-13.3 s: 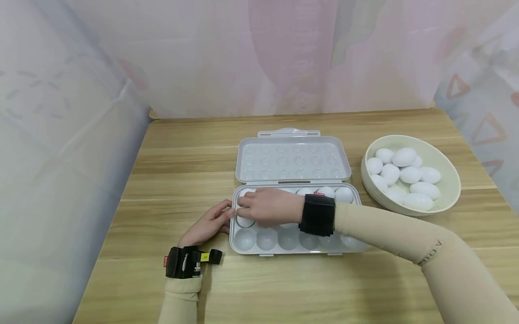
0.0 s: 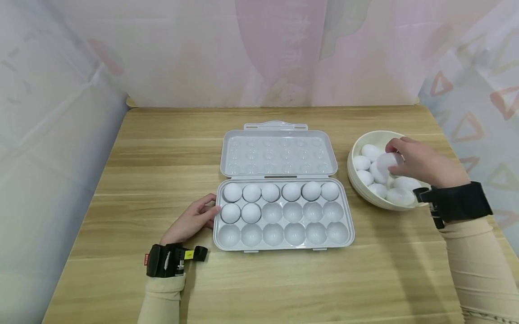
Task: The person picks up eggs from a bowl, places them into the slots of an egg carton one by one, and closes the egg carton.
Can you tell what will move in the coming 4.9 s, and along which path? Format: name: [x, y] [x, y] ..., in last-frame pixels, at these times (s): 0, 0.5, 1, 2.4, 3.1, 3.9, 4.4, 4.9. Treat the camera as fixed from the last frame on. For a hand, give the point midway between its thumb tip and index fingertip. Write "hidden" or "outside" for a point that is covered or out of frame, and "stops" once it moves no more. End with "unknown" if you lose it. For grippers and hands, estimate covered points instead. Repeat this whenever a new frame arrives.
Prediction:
white egg: [388, 163] [384, 160] [376, 156] [329, 168] [289, 196] [273, 213] stops
right hand: [381, 161] [375, 160] [368, 158] [320, 170] [283, 197] [268, 214] [264, 215] [269, 209]

